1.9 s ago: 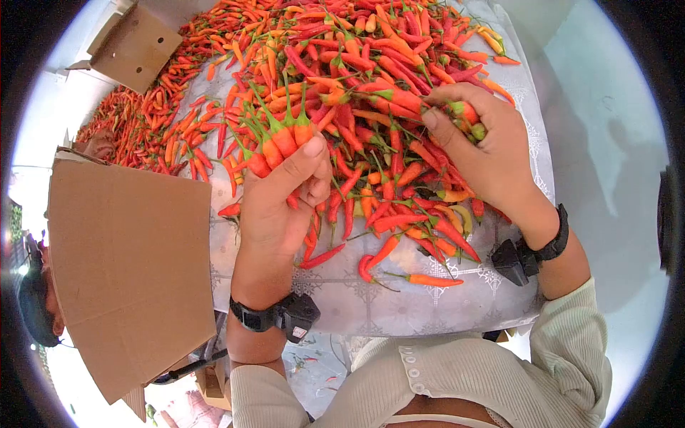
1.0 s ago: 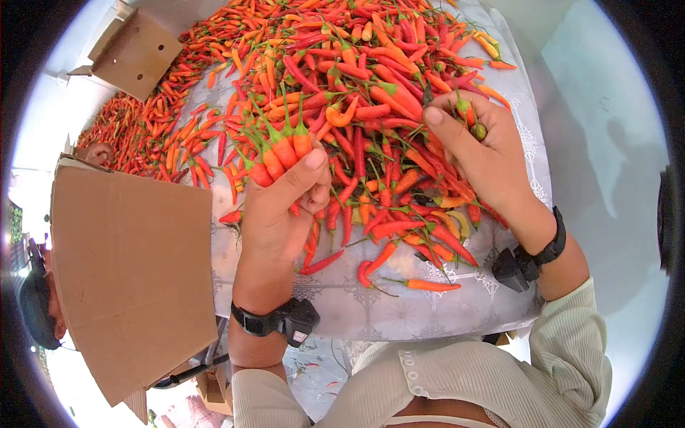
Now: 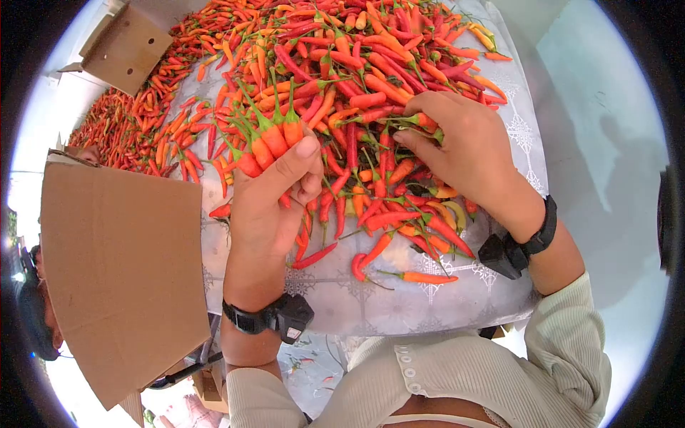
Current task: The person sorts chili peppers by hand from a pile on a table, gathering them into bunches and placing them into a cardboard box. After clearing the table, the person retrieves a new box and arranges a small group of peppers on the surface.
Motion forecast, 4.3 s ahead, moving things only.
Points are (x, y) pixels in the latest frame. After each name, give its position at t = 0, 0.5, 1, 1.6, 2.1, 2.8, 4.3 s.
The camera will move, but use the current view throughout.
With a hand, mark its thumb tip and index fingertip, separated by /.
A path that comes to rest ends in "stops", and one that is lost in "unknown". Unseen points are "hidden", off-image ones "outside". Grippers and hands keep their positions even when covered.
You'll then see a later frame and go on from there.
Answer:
bunch of orange-red chilies with green stems: (269, 142) (272, 140) (273, 140) (283, 152) (304, 159) (306, 159) (376, 223)
small bunch of red and yellow chilies: (428, 125) (425, 135) (432, 136) (479, 107) (519, 85) (554, 62) (511, 79)
left hand: (305, 135)/(306, 133) (306, 139)/(307, 128) (305, 136)/(310, 132) (333, 159)/(316, 139) (356, 167)/(325, 148) (357, 169)/(328, 149) (410, 230)/(395, 202)
right hand: (405, 134)/(420, 114) (411, 146)/(423, 125) (409, 149)/(418, 134) (475, 54)/(462, 75) (511, 40)/(500, 48) (527, 48)/(529, 49) (486, 91)/(490, 62)

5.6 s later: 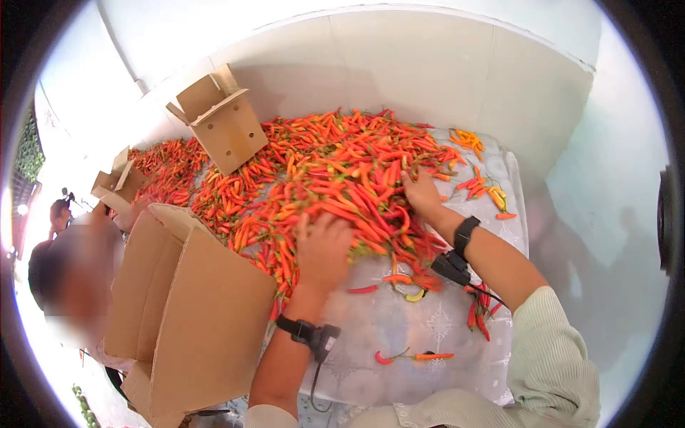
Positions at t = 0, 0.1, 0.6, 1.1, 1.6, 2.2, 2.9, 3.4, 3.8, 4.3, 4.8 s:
bunch of orange-red chilies with green stems: (348, 246) (327, 228) (301, 200) (470, 285) (388, 240) (441, 308) (387, 266) (429, 360) (364, 258) (360, 271) (329, 279)
small bunch of red and yellow chilies: (412, 174) (396, 170) (390, 175) (509, 313) (417, 241) (498, 177) (411, 168) (485, 174) (505, 194) (393, 191) (422, 201)
large pile of red and orange chilies: (348, 187) (331, 183) (340, 183) (330, 191) (330, 191) (330, 191) (323, 189) (310, 196) stops
long orange chili: (431, 356) (431, 356) (431, 356) (431, 356) (431, 356) (431, 356) (431, 356) (431, 356) (387, 265) (386, 272) (388, 271)
short orange chili: (505, 215) (505, 215) (505, 215) (505, 215) (505, 215) (505, 215) (505, 215) (505, 215) (491, 202) hidden hidden
left hand: (347, 248)/(347, 231) (322, 229)/(319, 212) (305, 203)/(296, 190) (459, 286)/(469, 273) (375, 242)/(382, 228) (430, 305)/(438, 296) (380, 267)/(382, 260) (426, 367)/(422, 358) (371, 267)/(361, 253) (375, 275)/(365, 265) (344, 281)/(328, 264)
right hand: (402, 170)/(416, 168) (385, 168)/(401, 169) (379, 186)/(384, 186) (495, 339)/(507, 295) (409, 261)/(421, 234) (490, 177)/(495, 173) (405, 167)/(413, 171) (479, 174)/(482, 172) (503, 195)/(508, 192) (390, 193)/(398, 189) (409, 200)/(408, 203)

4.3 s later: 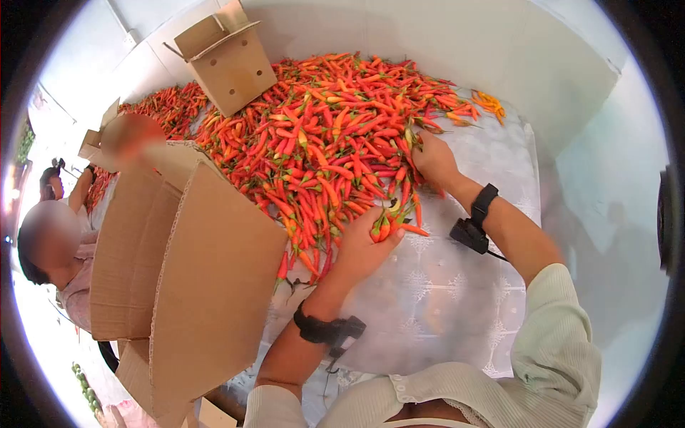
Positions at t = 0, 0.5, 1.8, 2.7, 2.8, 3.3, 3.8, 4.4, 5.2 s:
bunch of orange-red chilies with green stems: (385, 226) (362, 234) hidden hidden hidden hidden hidden hidden hidden
small bunch of red and yellow chilies: (417, 142) (451, 156) (456, 176) (458, 178) (459, 178) (451, 182) (444, 189) (450, 185) (473, 180)
large plain cardboard box: (187, 273) (187, 273) (187, 273) (52, 158) (64, 120) (116, 102) (160, 93) (152, 94) (152, 94)
large pile of red and orange chilies: (326, 139) (326, 139) (326, 139) (326, 139) (326, 139) (326, 139) (326, 139) (326, 139) (338, 132)
left hand: (402, 231)/(390, 219) (381, 237)/(362, 215) (146, 313)/(98, 278) unknown
right hand: (414, 144)/(422, 141) (438, 153)/(435, 157) (443, 173)/(443, 178) (445, 175)/(444, 179) (446, 174)/(445, 179) (437, 180)/(436, 185) (432, 185)/(433, 183) (432, 184)/(436, 178) (457, 183)/(458, 179)

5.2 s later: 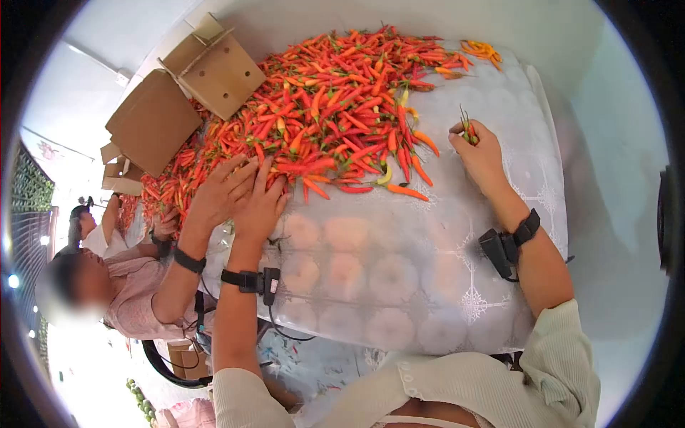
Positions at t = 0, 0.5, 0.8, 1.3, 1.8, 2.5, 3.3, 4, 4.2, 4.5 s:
small bunch of red and yellow chilies: (470, 133) (461, 133) (433, 91) hidden hidden (521, 117) (521, 118) (521, 122) (515, 123) (512, 125)
large pile of red and orange chilies: (321, 112) (324, 99) (307, 99) (272, 122) (268, 109) (317, 73) (276, 111) (274, 126) stops
left hand: (286, 195)/(281, 179) (399, 210)/(402, 173) (427, 150)/(418, 124) (334, 153)/(331, 134) (256, 189)/(254, 171) (482, 76)/(477, 62) (356, 86)/(349, 81) (222, 122)/(209, 115) (201, 130)/(182, 122) (382, 126)/(370, 90)
right hand: (452, 138)/(455, 135) (449, 140)/(451, 133) (422, 98)/(430, 86) (311, 107)/(350, 83) (267, 148)/(282, 126) (501, 122)/(502, 126) (502, 121)/(502, 127) (503, 122)/(503, 129) stops

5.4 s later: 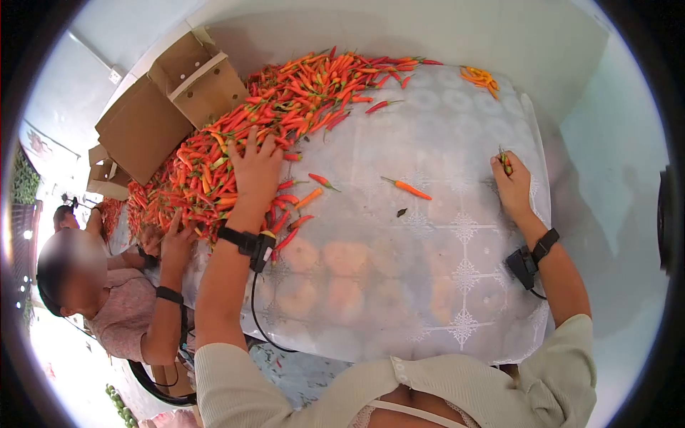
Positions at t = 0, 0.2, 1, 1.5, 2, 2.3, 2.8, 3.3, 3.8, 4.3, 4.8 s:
small bunch of red and yellow chilies: (505, 164) (506, 164) (535, 210) (501, 155) (471, 88) (474, 113) (479, 117) (479, 117) (479, 117) (474, 114) (474, 167)
small cardboard box with holes: (200, 80) (200, 80) (200, 80) (200, 80) (200, 80) (200, 80) (200, 80) (202, 79) (201, 65) (377, 44) (429, 99)
large pile of red and orange chilies: (230, 155) (218, 152) (262, 153) (248, 153) (274, 118) (274, 118) (238, 134) (235, 166) stops
left hand: (275, 160)/(277, 151) (243, 175)/(249, 165) (420, 208)/(420, 194) (263, 195)/(259, 191) (350, 108)/(343, 100) (388, 113)/(387, 107) (289, 153)/(289, 146) (204, 86)/(190, 67) (196, 67)/(191, 36) (382, 130)/(423, 63) (424, 198)/(466, 162)
right hand: (494, 158)/(499, 168) (494, 159)/(498, 168) (524, 202)/(525, 213) (490, 149)/(492, 152) (471, 95)/(473, 83) (476, 117)/(478, 98) (531, 213)/(536, 189) (528, 247)/(530, 231) (542, 288)/(547, 276) (481, 128)/(486, 106) (487, 145)/(486, 138)

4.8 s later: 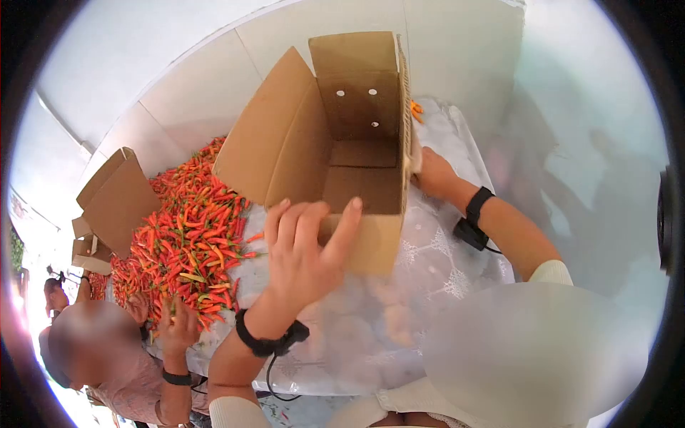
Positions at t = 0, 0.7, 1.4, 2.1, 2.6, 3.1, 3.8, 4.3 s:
small bunch of red and yellow chilies: (404, 195) (408, 290) (408, 274) (420, 278) (407, 293) stops
small cardboard box with holes: (337, 150) (376, 146) stops
loose handful of red and orange chilies: hidden (282, 268) (300, 246) (372, 284) stops
left hand: (334, 240)/(355, 202) (377, 278)/(360, 233) (313, 240)/(279, 226) (263, 310)/(252, 297) (349, 305)/(345, 297) (345, 271)/(345, 260) (361, 281)/(358, 267) (368, 290)/(363, 280)
right hand: (413, 171)/(411, 164) (410, 300)/(403, 290) (412, 282)/(410, 264) (421, 267)/(424, 250) (412, 279)/(412, 267) (417, 265)/(415, 256) (404, 262)/(403, 259) (401, 259)/(402, 260)

